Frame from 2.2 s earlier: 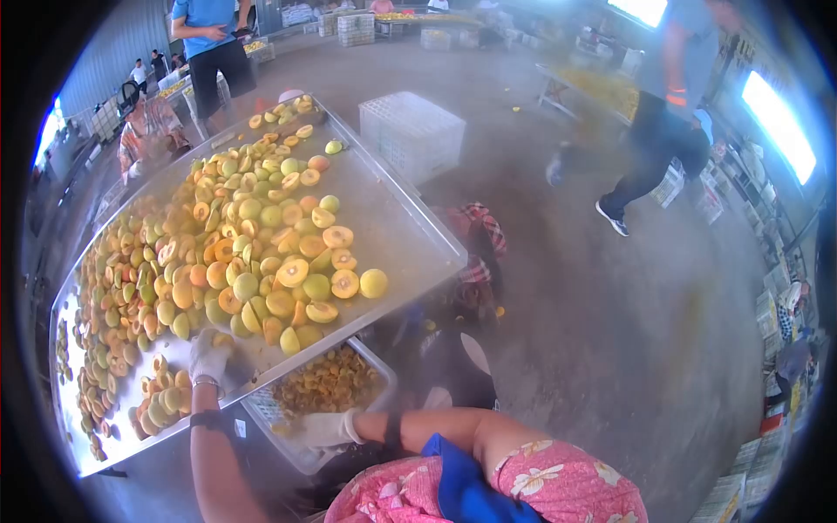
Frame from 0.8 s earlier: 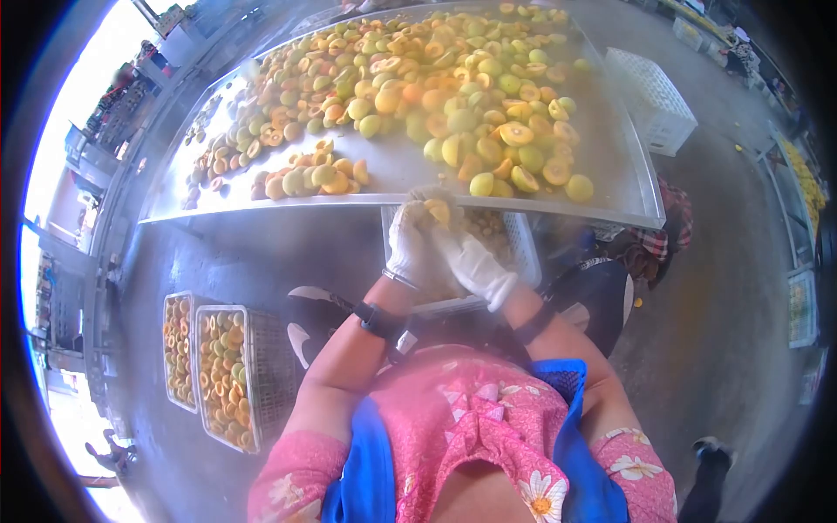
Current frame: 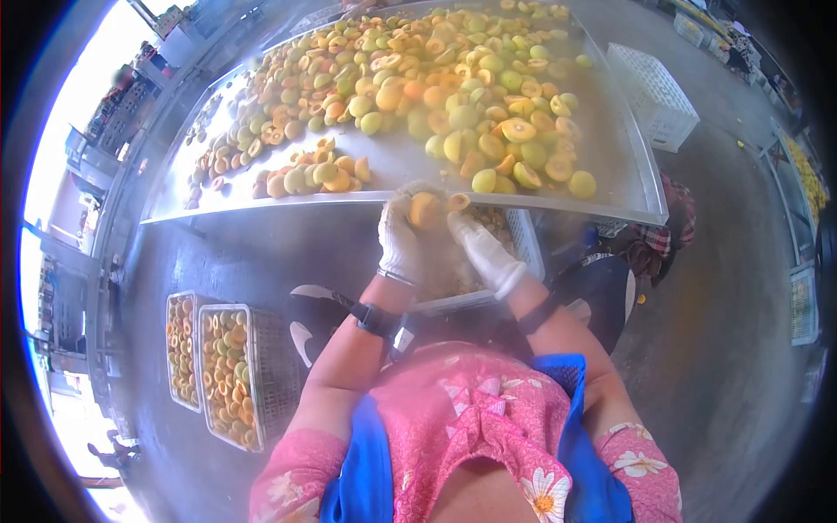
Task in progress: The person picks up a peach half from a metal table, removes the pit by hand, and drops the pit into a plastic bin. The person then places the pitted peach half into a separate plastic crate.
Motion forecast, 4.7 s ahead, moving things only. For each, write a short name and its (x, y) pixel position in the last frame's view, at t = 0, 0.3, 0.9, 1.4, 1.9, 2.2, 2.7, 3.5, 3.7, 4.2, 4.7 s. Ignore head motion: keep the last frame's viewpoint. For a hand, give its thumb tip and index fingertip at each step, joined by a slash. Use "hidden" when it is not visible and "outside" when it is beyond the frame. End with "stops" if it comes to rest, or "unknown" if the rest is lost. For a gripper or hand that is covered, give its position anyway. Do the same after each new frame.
small pitting tool: (456, 205) (449, 210) (432, 221) (434, 218) (428, 226) (422, 235) (412, 245) (415, 251) (420, 246) (431, 245) (437, 208)
yellow peach half: (425, 209) (420, 211) (426, 213) (425, 209) (424, 218) (424, 223) (416, 226) (294, 156) hidden hidden hidden
greenish peach half: hidden hidden hidden hidden hidden hidden hidden hidden hidden (416, 112) (412, 159)
left hand: (408, 196)/(425, 187) (405, 199)/(418, 189) (411, 192)/(431, 199) (397, 182)/(429, 189) (396, 187)/(422, 200) (407, 186)/(432, 204) (399, 187)/(421, 209) (308, 160)/(305, 157) (323, 151)/(312, 139) (422, 139)/(422, 114) (417, 170)/(419, 157)
right hand: (452, 213)/(441, 233) (444, 225)/(435, 237) (434, 229)/(429, 232) (435, 225)/(428, 226) (428, 234)/(420, 242) (427, 238)/(428, 262) (421, 240)/(410, 270) (418, 253)/(413, 271) (423, 253)/(423, 270) (432, 248)/(434, 267) (441, 213)/(431, 235)

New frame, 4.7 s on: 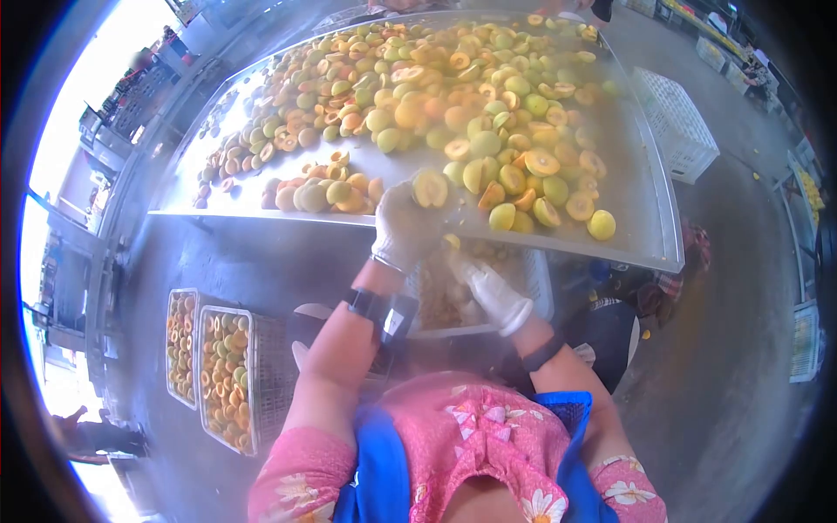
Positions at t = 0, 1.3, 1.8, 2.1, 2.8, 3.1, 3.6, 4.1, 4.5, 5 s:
small pitting tool: (452, 247) (447, 255) (447, 256) (446, 257) hidden hidden hidden hidden (415, 280) (419, 274)
greenish peach half: (429, 188) (442, 241) (439, 244) (437, 244) (442, 253) (441, 264) (436, 272) (429, 276) (420, 260) hidden
left hand: (434, 202)/(437, 187) (419, 218)/(443, 223) (413, 227)/(442, 230) (415, 224)/(441, 226) (427, 223)/(439, 238) (421, 229)/(448, 252) (440, 238)/(451, 260) (432, 245)/(443, 262) (406, 223)/(424, 225) (303, 149)/(302, 148)
right hand: (456, 254)/(444, 274) (443, 260)/(437, 259) (446, 256)/(436, 274) (446, 260)/(438, 265) (441, 273)/(439, 298) (440, 282)/(432, 295) (439, 287)/(437, 320) (424, 291)/(424, 323) (421, 281)/(419, 307) (420, 284)/(420, 302)

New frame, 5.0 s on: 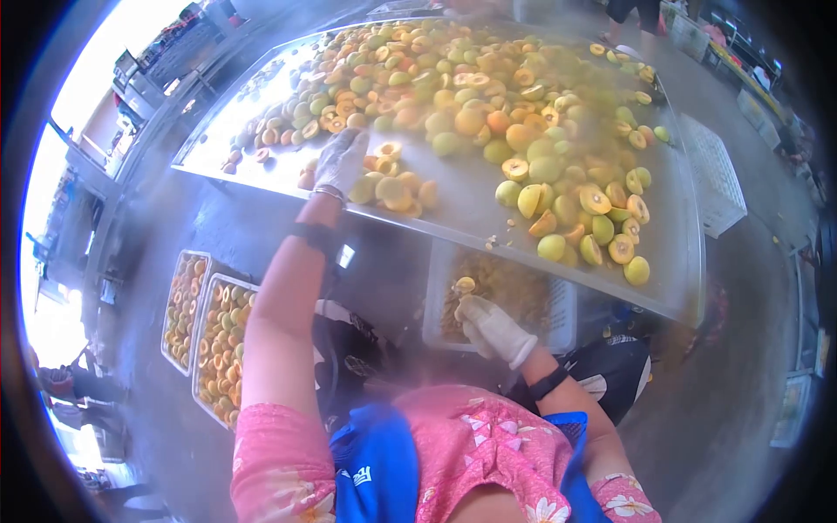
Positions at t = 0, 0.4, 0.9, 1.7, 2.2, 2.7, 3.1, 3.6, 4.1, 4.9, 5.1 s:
small pitting tool: (464, 290) (469, 298) (494, 299) (481, 277) (464, 296) (460, 326) (456, 350) (426, 348) (455, 313) (463, 320) (465, 321)
orange peach half: hidden hidden (511, 217) (468, 267) (465, 281) (468, 292) (461, 320) (421, 327) (385, 259) hidden hidden
left hand: (363, 137)/(359, 135) (461, 166)/(454, 145) (516, 216)/(512, 191) (461, 253)/(476, 245) (448, 252)/(476, 260) (449, 264)/(464, 270) (458, 292)/(465, 317) (422, 296)/(435, 327) (357, 233)/(384, 232) (463, 178)/(454, 145) (539, 214)/(526, 186)
right hand: (464, 300)/(460, 318) (470, 305)/(467, 316) (492, 316)/(503, 313) (473, 292)/(475, 284) (464, 309)/(466, 300) (467, 316)/(453, 326) (455, 328)/(453, 358) (432, 330)/(428, 360) (454, 317)/(454, 339) (462, 327)/(455, 329) (467, 328)/(461, 329)

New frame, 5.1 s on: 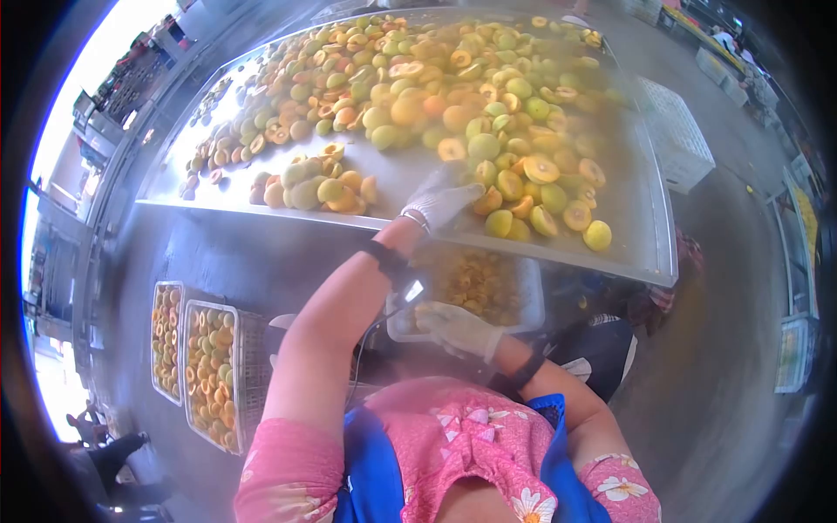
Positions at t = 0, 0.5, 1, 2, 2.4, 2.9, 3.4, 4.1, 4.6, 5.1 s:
small pitting tool: (418, 311) (472, 273) (455, 254) (439, 264) (427, 276) (425, 299) (423, 319) (439, 312) (449, 308) (410, 288)
orange peach half: (463, 183) (448, 202) (439, 246) (429, 251) (426, 258) (430, 268) hidden hidden hidden hidden
orange peach half: hidden hidden hidden hidden hidden hidden hidden hidden (456, 171) (383, 250)
left hand: (480, 192)/(464, 165) (424, 193)/(440, 183) (416, 234)/(440, 219) (417, 239)/(435, 232) (405, 226)/(425, 231) (422, 239)/(445, 250) (352, 146)/(347, 139) (451, 153)/(456, 131) (460, 171)/(459, 163) (358, 236)/(380, 224)
right hand: (421, 318)/(417, 319) (469, 281)/(464, 276) (453, 275)/(449, 265) (439, 276)/(434, 277) (431, 283)/(424, 294) (435, 289)/(424, 318) (425, 308)/(424, 335) (441, 297)/(442, 323) (450, 297)/(447, 322) (404, 296)/(414, 287)

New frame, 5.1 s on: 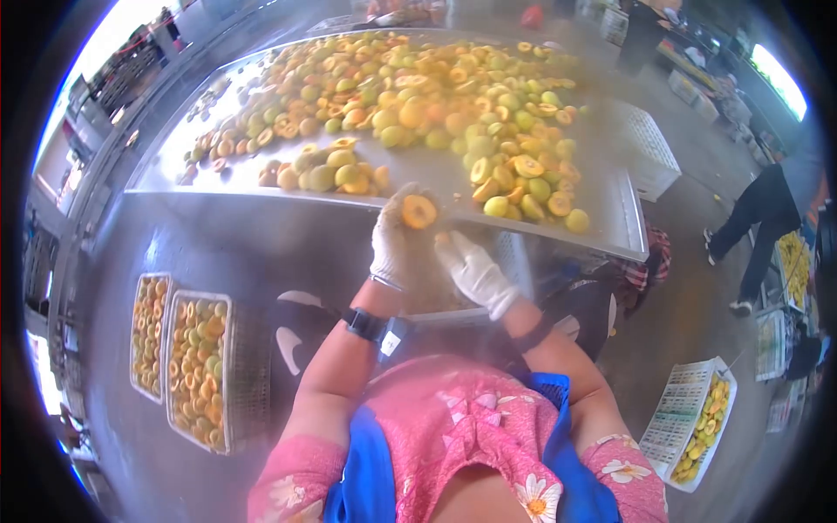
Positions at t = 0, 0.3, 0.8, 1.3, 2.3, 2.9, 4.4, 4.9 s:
small pitting tool: (442, 241) hidden hidden hidden (351, 271) (355, 286) (424, 282) (429, 263)
orange peach half: (417, 211) (394, 236) (340, 258) (332, 262) (318, 270) (348, 271) (418, 250) (323, 149)
left hand: (397, 197)/(415, 189) (373, 223)/(393, 214) (315, 244)/(338, 243) (299, 257)/(324, 258) (285, 268)/(311, 249) (328, 264)/(346, 257) (396, 212)/(414, 218) (331, 146)/(324, 139)
right hand: (440, 245)/(442, 243) (421, 268)/(411, 250) (363, 274)/(356, 262) (339, 289)/(340, 309) (349, 283)/(352, 278) (351, 295)/(364, 290) (429, 269)/(423, 300) (430, 262)/(433, 287)

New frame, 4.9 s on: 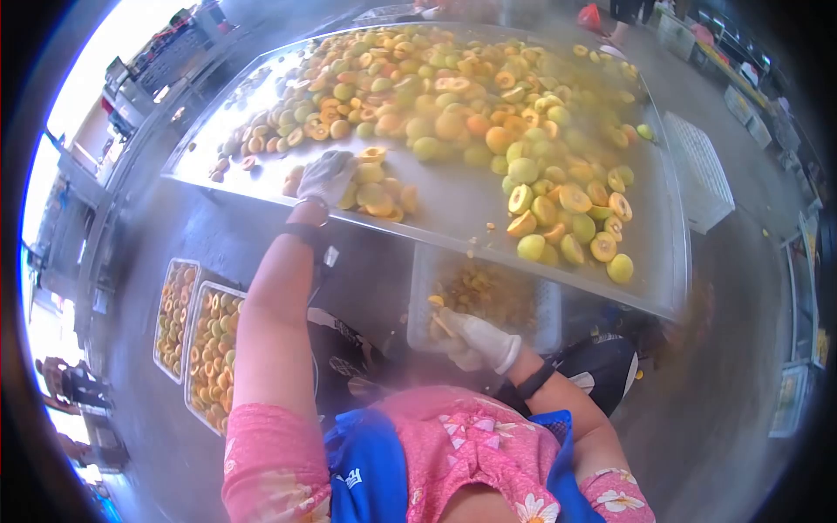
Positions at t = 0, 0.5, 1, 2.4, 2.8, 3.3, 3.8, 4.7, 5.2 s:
small pitting tool: (438, 311) (462, 297) (476, 294) (478, 287) (476, 298) (473, 300) (457, 303) (483, 306) (505, 275)
yellow peach half: hidden hidden (459, 166) (477, 271) (477, 277) (473, 280) (457, 248) hidden hidden
green-skinned peach half: hidden hidden hidden (478, 189) (478, 189) (478, 189) (478, 189) (484, 178) (486, 235)
left hand: (350, 163)/(346, 153) (445, 147)/(431, 117) (457, 174)/(450, 161) (463, 231)/(484, 247) (467, 243)/(475, 260) (467, 241)/(488, 262) (441, 207)/(460, 221) (481, 193)/(481, 175) (466, 214)/(483, 210)
right hand: (439, 311)/(438, 338) (465, 300)/(456, 326) (478, 292)/(464, 310) (478, 292)/(466, 291) (475, 297)/(467, 316) (475, 300)/(471, 323) (475, 302)/(460, 334) (489, 300)/(478, 324) (502, 279)/(496, 269)

